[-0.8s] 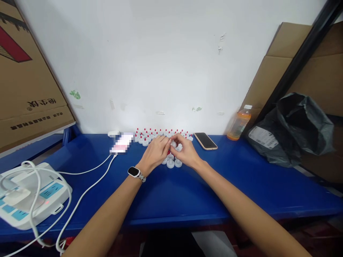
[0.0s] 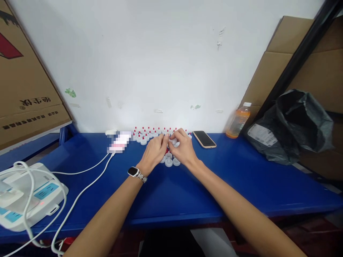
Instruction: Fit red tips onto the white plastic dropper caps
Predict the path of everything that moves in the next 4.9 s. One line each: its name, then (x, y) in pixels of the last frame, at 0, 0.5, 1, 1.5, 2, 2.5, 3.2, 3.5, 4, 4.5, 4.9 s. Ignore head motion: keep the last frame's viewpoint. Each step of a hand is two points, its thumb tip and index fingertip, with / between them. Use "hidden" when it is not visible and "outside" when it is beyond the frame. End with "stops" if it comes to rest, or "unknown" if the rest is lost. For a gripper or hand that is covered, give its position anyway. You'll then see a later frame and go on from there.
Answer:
white plastic dropper cap: (173, 141) (186, 136) (169, 133) (166, 133) hidden hidden hidden hidden hidden hidden hidden
white plastic dropper cap: hidden hidden hidden (155, 145) (163, 135) (165, 138) (159, 139) (156, 139) (154, 136) (155, 135) hidden
white plastic dropper cap: hidden hidden hidden hidden hidden hidden hidden hidden hidden (148, 143) (156, 136)
small red tip: hidden hidden hidden hidden hidden hidden hidden (161, 137) (153, 130) (154, 129) hidden
left hand: (168, 136)/(166, 145) (158, 132)/(158, 142) (162, 144)/(161, 148) (162, 142)/(157, 149) (165, 139)/(162, 128) (167, 140)/(169, 132) (150, 131)/(152, 137) (159, 141)/(158, 136) (151, 145)/(150, 145) (151, 142)/(151, 144) (160, 140)/(158, 132)
right hand: (171, 141)/(171, 142) (182, 137)/(180, 137) (171, 132)/(171, 133) (166, 130)/(169, 130) (168, 130)/(169, 136) (167, 131)/(169, 141) (167, 142)/(171, 146) (161, 139)/(161, 140) (155, 135)/(154, 136) (155, 131)/(155, 131) (159, 129)/(163, 136)

